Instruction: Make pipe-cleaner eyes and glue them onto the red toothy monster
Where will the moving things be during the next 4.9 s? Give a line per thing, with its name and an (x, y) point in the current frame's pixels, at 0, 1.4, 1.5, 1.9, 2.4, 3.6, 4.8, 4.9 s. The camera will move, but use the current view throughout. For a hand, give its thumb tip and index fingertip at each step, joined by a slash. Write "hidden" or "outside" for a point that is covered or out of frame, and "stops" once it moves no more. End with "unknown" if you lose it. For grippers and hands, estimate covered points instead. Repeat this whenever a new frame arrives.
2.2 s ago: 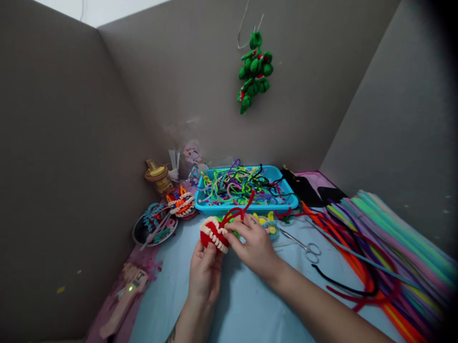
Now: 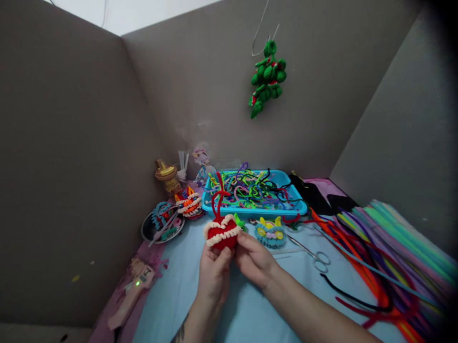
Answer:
red toothy pipe-cleaner monster: (222, 234) (207, 241) (206, 241) (205, 241) hidden (202, 238) stops
left hand: (229, 247)/(220, 230) (215, 253)/(194, 217) unknown
right hand: (238, 231)/(230, 226) (229, 238)/(230, 233) (228, 240)/(231, 235) (226, 246)/(227, 240) (225, 255)/(220, 249) (214, 235)/(209, 236) (205, 232)/(206, 236) (207, 229)/(206, 233)

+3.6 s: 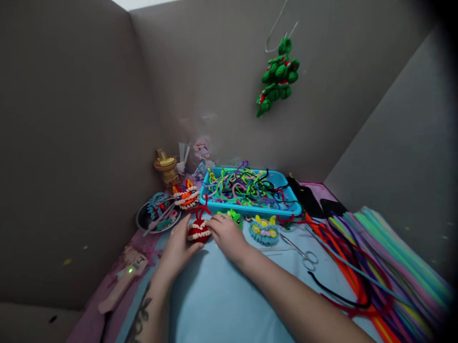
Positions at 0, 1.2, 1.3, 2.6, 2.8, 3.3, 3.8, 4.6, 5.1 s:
black pipe cleaner: (351, 302) (351, 302) (351, 302) (351, 302) (351, 302) (351, 302) (354, 292) (259, 250) (192, 248)
dark red pipe cleaner: (365, 313) (365, 313) (365, 313) (365, 313) (365, 313) (365, 313) (365, 313) (323, 267) (316, 246)
left hand: (199, 241)/(192, 215) (201, 244)/(200, 221) (201, 245)/(199, 221) (197, 231)/(192, 220) (217, 244)/(218, 234) (222, 251)/(226, 239) (224, 247)/(227, 240) (260, 255)/(269, 252) (227, 245)/(230, 244)
right hand: (210, 228)/(205, 229) (202, 225)/(202, 229) (203, 223)/(203, 226) (300, 197)/(297, 200) (340, 165)/(334, 169) (329, 216)/(324, 215) (360, 218)/(345, 217) (275, 252)/(270, 252) (308, 249)/(307, 247)

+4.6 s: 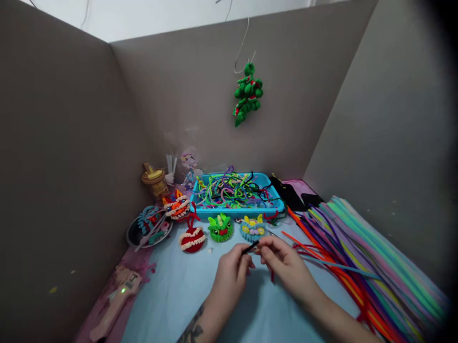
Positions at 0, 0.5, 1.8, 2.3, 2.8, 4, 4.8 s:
black pipe cleaner: (248, 249) (185, 257) (201, 282) (211, 281) (204, 275) (216, 275) (204, 279)
dark red pipe cleaner: (301, 253) (299, 238) (335, 280) stops
left hand: (248, 252)/(256, 248) (217, 248)/(221, 247) (244, 262)/(247, 268) (250, 266)/(252, 271) (242, 262)/(246, 265) (253, 265)/(255, 273) (241, 265)/(246, 267)
right hand: (259, 246)/(257, 248) (292, 241)/(291, 240) (258, 253)/(257, 260) (256, 251)/(258, 262) (256, 256)/(250, 255) (257, 257)/(261, 265) (255, 261)/(250, 265)

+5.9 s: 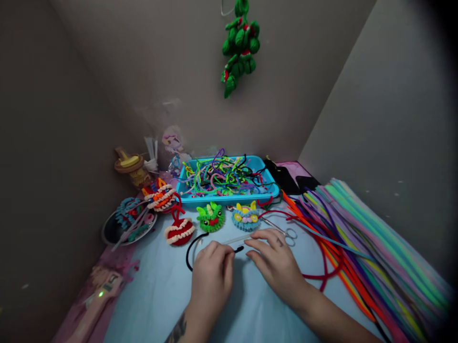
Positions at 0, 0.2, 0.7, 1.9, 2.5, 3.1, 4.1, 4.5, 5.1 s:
black pipe cleaner: (191, 269) (193, 270) (193, 269) (195, 270) (202, 248) (200, 260) (197, 269) (200, 266) (196, 269)
left hand: (229, 254)/(234, 258) (232, 257)/(237, 260) (232, 258)/(238, 259) (234, 256)/(239, 260) (232, 251)/(231, 258) (240, 257)/(236, 265) (237, 258)/(238, 268) (241, 259)/(242, 271) (233, 254)/(235, 265)
right hand: (252, 250)/(245, 244) (250, 252)/(242, 250) (250, 254)/(243, 257) (251, 252)/(241, 247) (247, 254)/(242, 248) (246, 256)/(245, 259) (250, 253)/(245, 257) (249, 253)/(250, 258) (248, 252)/(239, 245)

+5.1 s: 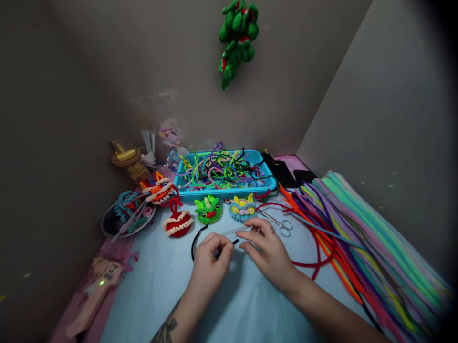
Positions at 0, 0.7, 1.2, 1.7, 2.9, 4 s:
black pipe cleaner: (194, 258) (204, 256) (205, 245) (173, 248) (152, 281) (209, 269)
small metal scissors: (277, 222) (277, 222) (277, 222) (277, 222) (278, 225) (254, 253)
left hand: (230, 244)/(231, 254) (237, 246)/(240, 253) (222, 236)/(222, 240) (195, 243)/(191, 248) (161, 233)/(161, 236) (207, 231)/(208, 234)
right hand: (245, 242)/(236, 236) (243, 238)/(248, 245) (268, 221)/(265, 220) (283, 226)/(284, 227) (292, 229)/(289, 232) (261, 289)/(247, 277)

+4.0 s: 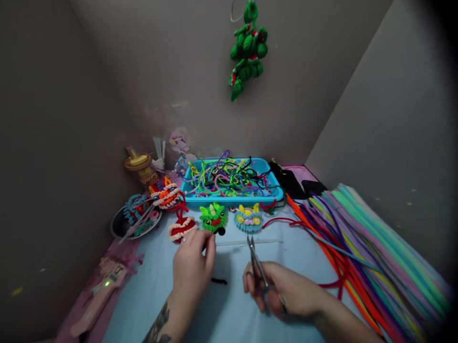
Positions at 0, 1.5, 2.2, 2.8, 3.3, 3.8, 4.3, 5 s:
black pipe cleaner: (213, 279) (223, 279) (220, 281) (214, 290) (213, 310) (192, 311) (195, 324) (188, 279)
small metal scissors: (259, 267) (243, 267) (242, 267) (273, 246) (249, 252) (239, 295) (239, 285) (239, 285)
small black pipe-cleaner coil eye: hidden hidden (226, 244) (260, 253) (260, 253) (260, 253) (260, 253) hidden
left hand: (212, 239)/(213, 242) (223, 252)/(225, 254) (220, 250)/(223, 254) (221, 250)/(222, 255) (227, 261)/(229, 261) (209, 252)/(211, 251) (221, 260)/(224, 260) (242, 260)/(239, 271)
right hand: (266, 306)/(251, 291) (248, 302)/(251, 300) (250, 297)/(257, 301) (272, 260)/(268, 266) (256, 264)/(252, 258) (254, 285)/(247, 286) (264, 254)/(259, 252) (244, 266)/(244, 255)

